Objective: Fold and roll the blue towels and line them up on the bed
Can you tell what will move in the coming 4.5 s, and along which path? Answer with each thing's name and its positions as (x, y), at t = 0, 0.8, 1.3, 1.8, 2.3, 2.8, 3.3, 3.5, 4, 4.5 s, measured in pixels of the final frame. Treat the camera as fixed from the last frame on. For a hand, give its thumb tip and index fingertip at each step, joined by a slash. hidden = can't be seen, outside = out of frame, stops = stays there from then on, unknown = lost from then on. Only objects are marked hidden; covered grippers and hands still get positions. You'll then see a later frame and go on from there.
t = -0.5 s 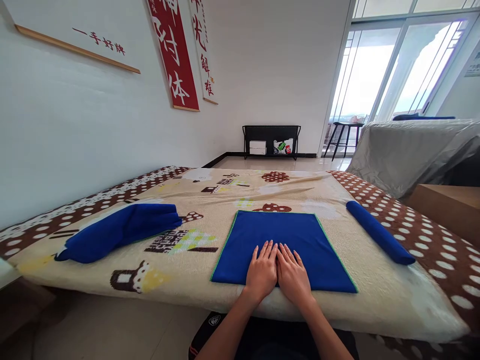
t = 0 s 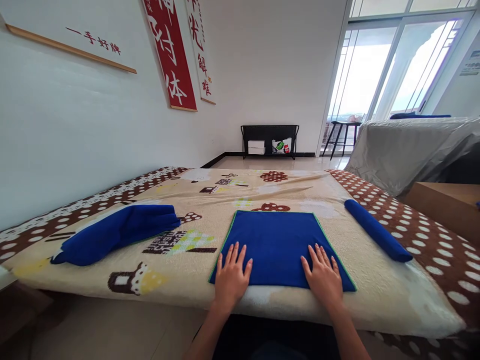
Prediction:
left hand: (251, 262)/(247, 246) (258, 221)/(256, 214) (260, 218)/(256, 210) (251, 218)/(248, 212) unknown
right hand: (303, 261)/(309, 247) (284, 225)/(284, 217) (289, 223)/(293, 214) (301, 221)/(304, 214) (307, 221)/(311, 216) (307, 222)/(310, 216) (309, 223)/(310, 216) (309, 223)/(310, 216) (316, 235)/(315, 227) (275, 254)/(270, 242)

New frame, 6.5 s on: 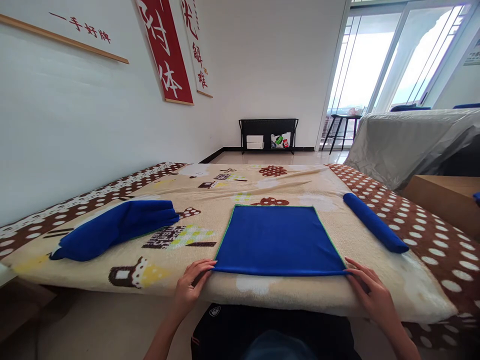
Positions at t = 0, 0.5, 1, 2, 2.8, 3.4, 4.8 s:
left hand: (208, 272)/(215, 269) (212, 262)/(214, 263) (214, 266)/(220, 267) (237, 280)/(246, 263) (265, 289)/(276, 268) (213, 279)/(228, 263) (213, 265)/(216, 262)
right hand: (350, 280)/(344, 272) (343, 265)/(343, 266) (345, 271)/(344, 268) (307, 284)/(310, 264) (273, 290)/(268, 267) (342, 285)/(333, 266) (347, 271)/(343, 267)

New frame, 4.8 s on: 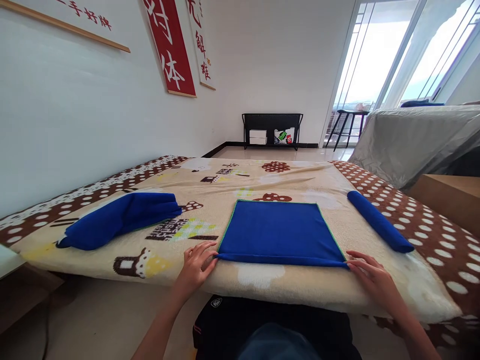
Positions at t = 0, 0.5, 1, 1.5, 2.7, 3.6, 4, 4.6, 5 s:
left hand: (215, 258)/(218, 256) (208, 264)/(212, 264) (212, 259)/(214, 264) (251, 265)/(262, 259) (224, 262)/(230, 246) (222, 258)/(223, 260) (248, 263)/(259, 256) (228, 256)/(234, 242) (215, 263)/(224, 252)
right hand: (349, 268)/(345, 265) (361, 277)/(355, 274) (351, 265)/(351, 267) (314, 270)/(305, 263) (337, 278)/(332, 258) (341, 266)/(341, 268) (309, 270)/(296, 261) (330, 270)/(329, 249) (348, 277)/(342, 262)

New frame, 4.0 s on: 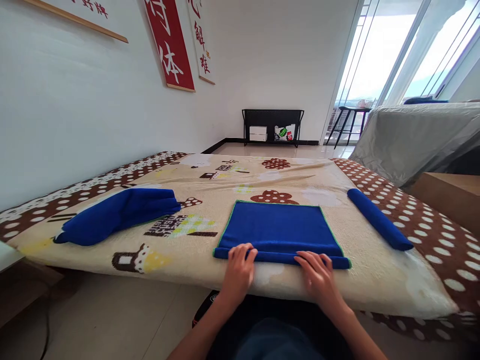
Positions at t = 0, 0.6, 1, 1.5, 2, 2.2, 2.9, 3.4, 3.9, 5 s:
left hand: (247, 259)/(259, 252) (228, 253)/(234, 239) (214, 259)/(223, 248) (214, 247)/(218, 247) (238, 252)/(249, 241) (273, 261)/(285, 252) (276, 260)/(282, 246) (227, 250)/(232, 236) (221, 252)/(228, 237) (217, 250)/(226, 241)
right hand: (309, 267)/(296, 258) (330, 267)/(329, 246) (347, 274)/(341, 259) (346, 260)/(343, 258) (318, 260)/(311, 250) (291, 262)/(279, 250) (282, 259)/(276, 244) (323, 260)/(323, 241) (330, 261)/(328, 240) (342, 259)/(336, 250)

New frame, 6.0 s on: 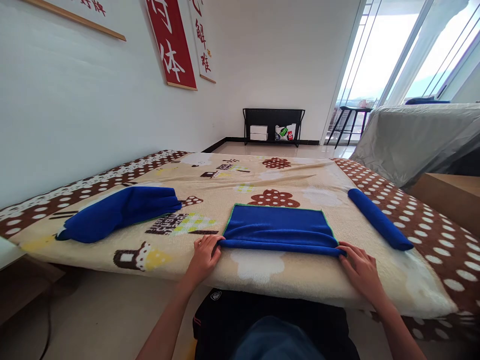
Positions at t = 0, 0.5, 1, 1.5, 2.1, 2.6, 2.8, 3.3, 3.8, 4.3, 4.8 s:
blue towel with green trim: (280, 230) (280, 230) (279, 237) (280, 237) (280, 236) (281, 237) (280, 236) (279, 237) (280, 235) (279, 241) (278, 238)
left hand: (218, 246)/(226, 238) (216, 247)/(223, 240) (229, 251)/(240, 242) (240, 252)/(245, 240) (260, 247)/(259, 235) (261, 247)/(266, 236) (274, 246)/(276, 236) (232, 236)/(233, 227) (221, 252)/(233, 242) (220, 246)/(225, 250) (268, 256)/(271, 240)
right hand: (341, 257)/(335, 248) (343, 257)/(338, 251) (330, 258)/(322, 248) (315, 258)/(314, 243) (291, 249)/(290, 237) (300, 246)/(298, 236) (284, 244)/(282, 235) (325, 245)/(323, 234) (340, 261)/(331, 250) (339, 253)/(332, 252) (288, 254)/(284, 238)

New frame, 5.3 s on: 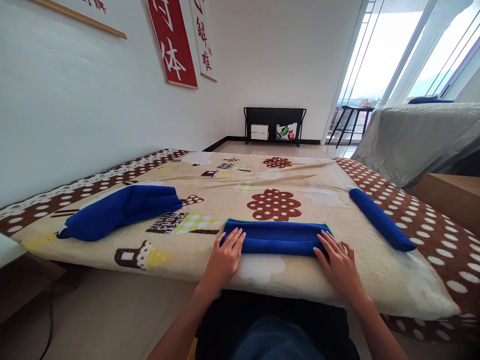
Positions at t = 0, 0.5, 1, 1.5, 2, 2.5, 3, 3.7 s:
blue towel with green trim: (278, 238) (278, 237) (279, 249) (279, 249) (279, 248) (279, 245) (279, 236) (279, 236)
left hand: (241, 248)/(250, 236) (226, 253)/(238, 241) (226, 246)/(233, 247) (274, 256)/(279, 244) (230, 242)/(232, 235) (222, 250)/(233, 239) (275, 244)/(280, 231) (234, 241)/(237, 228)
right hand: (317, 252)/(317, 236) (332, 257)/(324, 245) (334, 257)/(327, 253) (282, 257)/(278, 243) (324, 254)/(325, 241) (336, 258)/(327, 246) (286, 245)/(276, 228) (323, 245)/(318, 231)

